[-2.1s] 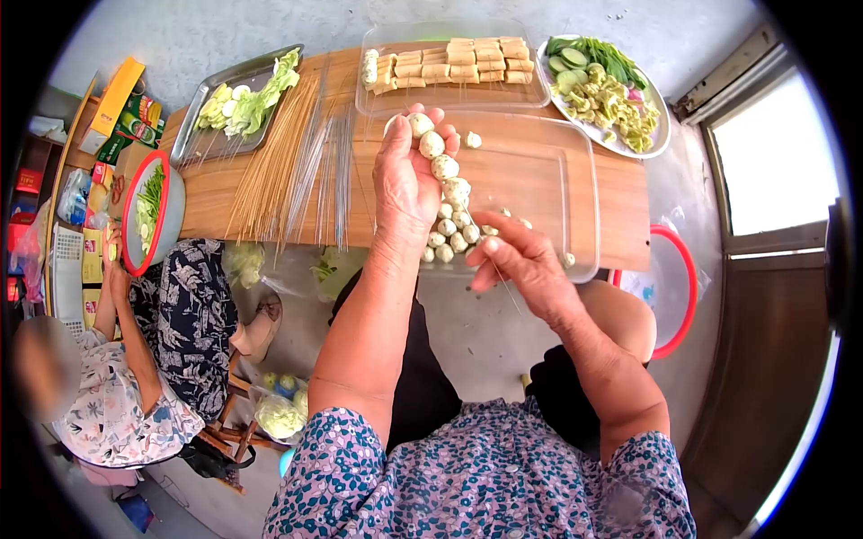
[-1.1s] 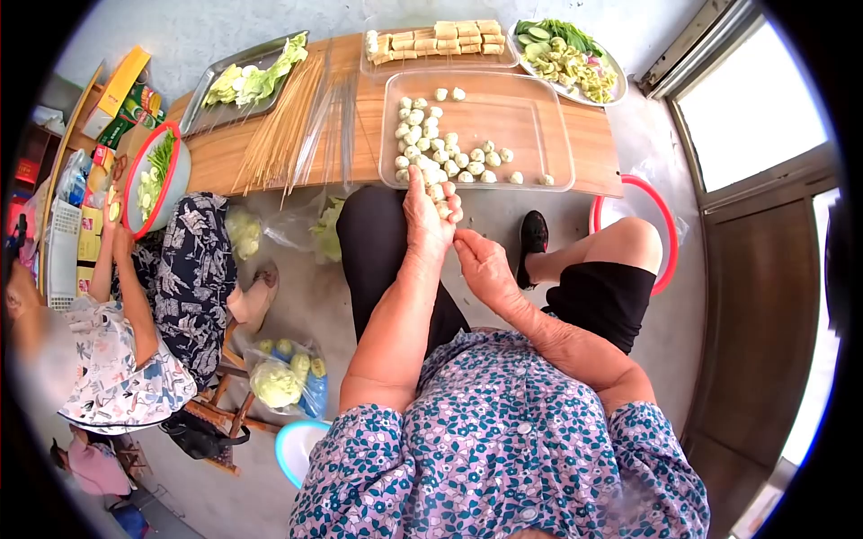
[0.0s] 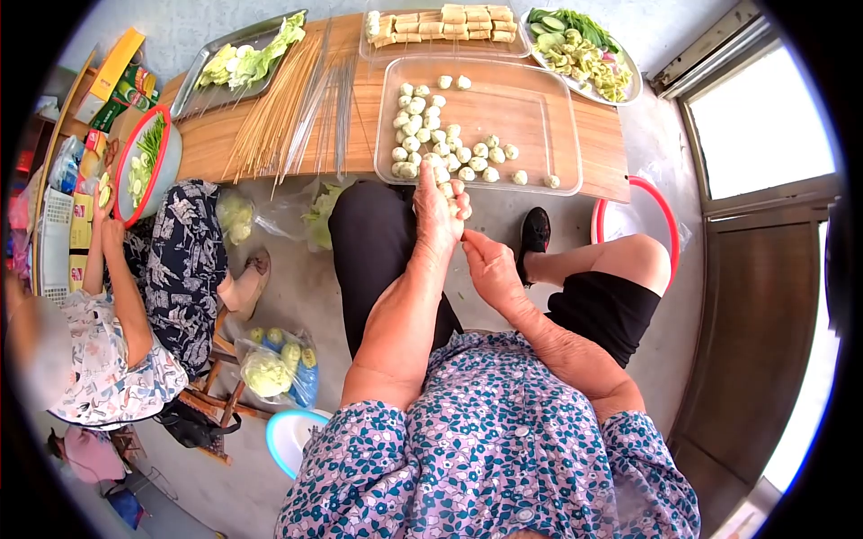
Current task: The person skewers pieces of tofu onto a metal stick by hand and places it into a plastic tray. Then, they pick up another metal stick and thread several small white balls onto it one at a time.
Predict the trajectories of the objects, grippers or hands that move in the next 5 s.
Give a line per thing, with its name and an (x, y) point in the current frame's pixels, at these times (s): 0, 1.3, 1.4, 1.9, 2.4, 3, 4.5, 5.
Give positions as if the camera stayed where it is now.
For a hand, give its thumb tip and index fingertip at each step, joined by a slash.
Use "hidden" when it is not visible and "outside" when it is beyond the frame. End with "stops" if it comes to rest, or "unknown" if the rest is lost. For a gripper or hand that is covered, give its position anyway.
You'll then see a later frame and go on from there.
metal skewer loaded with white balls: (445, 189) (446, 199) (448, 201) (448, 203) (446, 201) (451, 200) (451, 194) (433, 124)
left hand: (420, 160)/(448, 167) (414, 165)/(445, 167) (416, 166)/(448, 167) (419, 164)/(450, 172) (418, 162)/(450, 169) (438, 168)/(454, 175) (432, 157)/(445, 171) (411, 86)/(431, 100)
right hand: (466, 242)/(464, 231) (473, 253)/(469, 247) (470, 250)/(467, 252) (464, 240)/(462, 240) (460, 240)/(455, 244) (462, 239)/(459, 240) (464, 234)/(463, 233) (480, 216)/(478, 214)

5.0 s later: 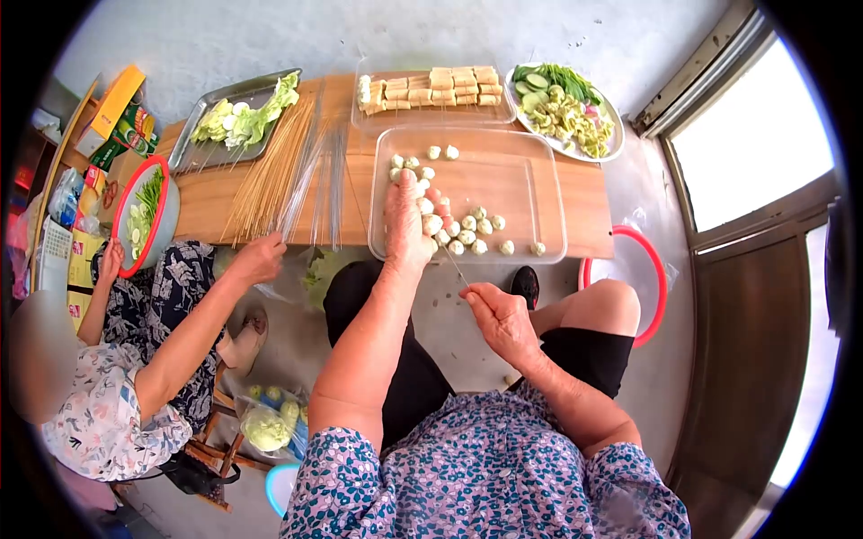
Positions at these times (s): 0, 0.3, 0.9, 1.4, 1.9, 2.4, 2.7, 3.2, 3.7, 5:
metal skewer loaded with white balls: (425, 206) (416, 152) (381, 85) stops
thin metal skewer: hidden hidden hidden hidden hidden hidden hidden (339, 200) (330, 201) (559, 184)
left hand: (403, 169)/(422, 181) (363, 144)/(376, 150) (344, 140)/(358, 148) (334, 146)/(346, 152) (302, 162)/(315, 163) (301, 227)/(306, 233) (337, 242)/(338, 252) (344, 241)/(348, 250) (322, 250)/(323, 255) (456, 165)/(450, 140)
right hand: (470, 296)/(469, 294) (462, 225)/(454, 232) (382, 108)/(386, 120) (376, 125)/(381, 129) (383, 166)/(384, 162) (488, 234)/(486, 231) (489, 235)/(484, 233) (489, 235)/(483, 234) (479, 241)/(474, 239) (579, 149)/(567, 147)

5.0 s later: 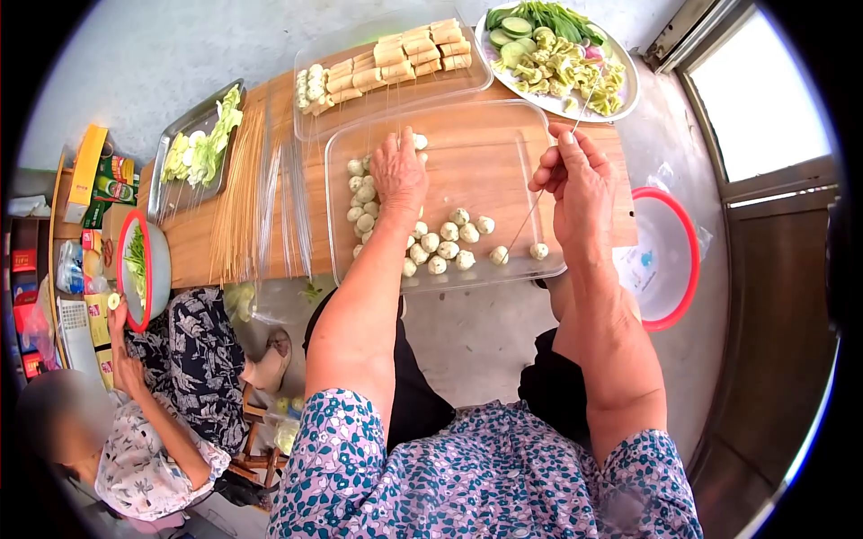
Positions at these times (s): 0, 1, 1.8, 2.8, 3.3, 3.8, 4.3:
thin metal skewer: (543, 189) (549, 124) (444, 218) (468, 245) (468, 235) (463, 234) (447, 253)
small white speckled ball: hidden hidden (372, 175) (388, 177) (402, 183) (394, 161) (380, 185)
small white speckled ball: (419, 141) (466, 158) (363, 132) (388, 138) (407, 143) (354, 154) (337, 151)
left hand: (421, 157)/(406, 130) (472, 166)/(467, 150) (344, 134)/(363, 132) (374, 137)/(388, 132) (394, 142)/(407, 139) (346, 135)/(346, 122) (323, 129)/(322, 119)
right hand: (569, 133)/(552, 129) (545, 129)/(531, 121) (419, 207)/(410, 186) (423, 190)/(414, 182) (428, 180)/(425, 181) (428, 202)/(424, 202) (419, 224)/(414, 223)

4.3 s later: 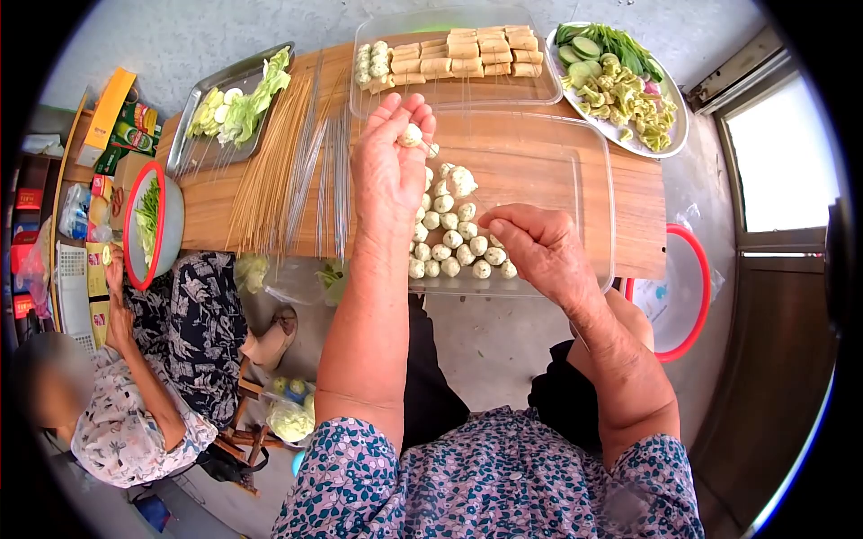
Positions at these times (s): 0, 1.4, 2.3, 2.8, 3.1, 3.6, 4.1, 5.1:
thin metal skewer: (519, 263) (502, 242) (490, 221) (494, 227) (499, 225) (539, 216) (591, 211) (521, 254)
small white speckled ball: (460, 181) (457, 170) hidden hidden hidden (510, 149) (583, 135) (481, 196)
small white speckled ball: (410, 135) (444, 148) hidden hidden hidden (499, 124) (580, 109) (464, 170)
small white speckled ball: (513, 225) (513, 225) (513, 225) (513, 225) (513, 225) (513, 225) (491, 196) (425, 121)
left hand: (403, 108)/(399, 98) (419, 109)/(452, 123) (426, 116)/(445, 136) (421, 120)/(445, 139) (431, 122)/(454, 144) (446, 121)/(465, 134) (513, 230)/(516, 222) (411, 112)/(419, 110)
right hand: (497, 229)/(489, 226) (487, 214)/(481, 207) (472, 204)/(466, 211) (474, 211)/(465, 216) (477, 208)/(469, 215) (521, 179)/(516, 186) (588, 164)/(573, 173) (498, 225)/(494, 224)

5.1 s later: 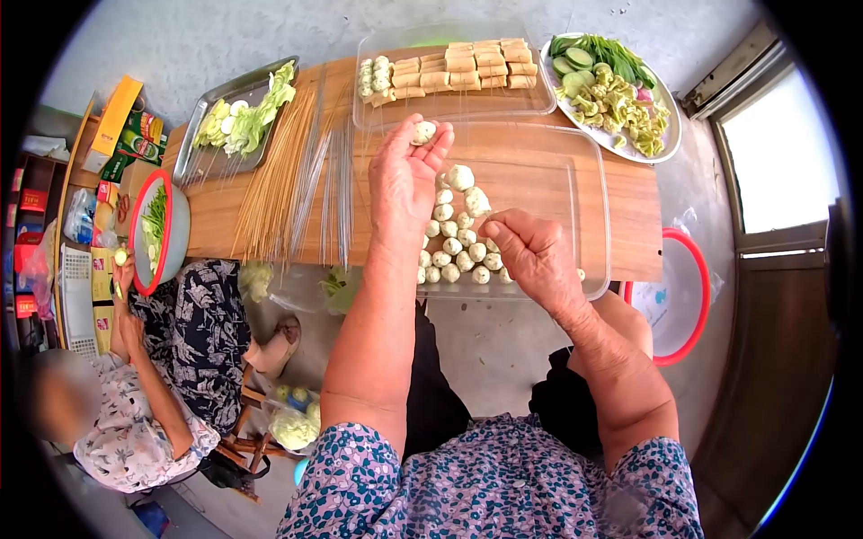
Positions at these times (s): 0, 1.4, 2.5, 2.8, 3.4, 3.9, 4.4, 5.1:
thin metal skewer: (515, 256) (508, 232) (522, 226) (576, 205) (569, 210) (514, 248) (514, 246) (502, 220)
small white speckled ball: (476, 202) (481, 183) (498, 183) (561, 152) (558, 164) (493, 212) (491, 212) (489, 195)
small white speckled ball: (460, 178) (466, 160) (488, 160) (555, 127) (550, 137) (479, 188) (477, 188) (478, 171)
small white speckled ball: (423, 132) (457, 141) (483, 148) (558, 116) (547, 119) (464, 171) (463, 172) (465, 154)
small white speckled ball: hidden hidden hidden (535, 243) (494, 150) (429, 134) (428, 133) (451, 135)
left hand: (410, 124)/(418, 122) (444, 126)/(458, 124) (457, 137)/(482, 139) (545, 213)/(539, 214) (497, 147)/(498, 139) (416, 122)/(430, 126) (417, 122)/(430, 120) (427, 119)/(462, 121)
right hand: (492, 229)/(489, 228) (497, 212)/(491, 213) (514, 205)/(511, 215) (573, 172)/(562, 184) (568, 191)/(555, 200) (508, 235)/(502, 241) (507, 233)/(501, 241) (501, 217)/(506, 227)

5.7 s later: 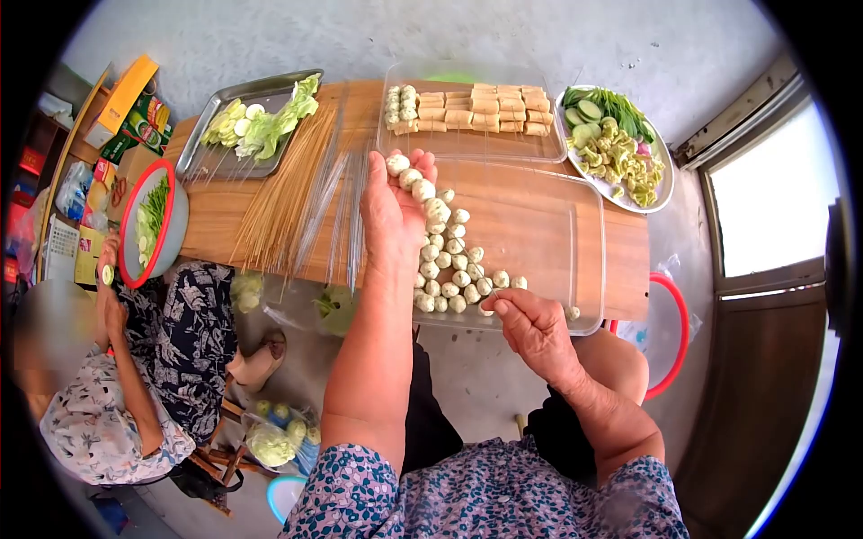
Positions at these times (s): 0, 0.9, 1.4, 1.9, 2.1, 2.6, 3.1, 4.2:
thin metal skewer: (456, 249) (428, 127) stops
small white speckled ball: (436, 210) (425, 108) stops
small white speckled ball: (422, 191) (424, 101) stops
small white speckled ball: (410, 179) (421, 94) stops
small white speckled ball: (398, 164) (420, 86) stops
left hand: (372, 155)/(399, 156) (324, 168)/(347, 167) (307, 179)/(330, 178) (316, 215)/(331, 214) (312, 231)/(332, 234) (318, 225)/(341, 230) (328, 224)/(348, 228) (335, 223)/(354, 229)
right hand: (496, 307)/(490, 310) (423, 147)/(428, 158) (418, 161)/(428, 169) (475, 355)/(475, 348) (502, 399)/(501, 393) (486, 415)/(489, 414) (490, 410)/(492, 408) (513, 390)/(510, 387)

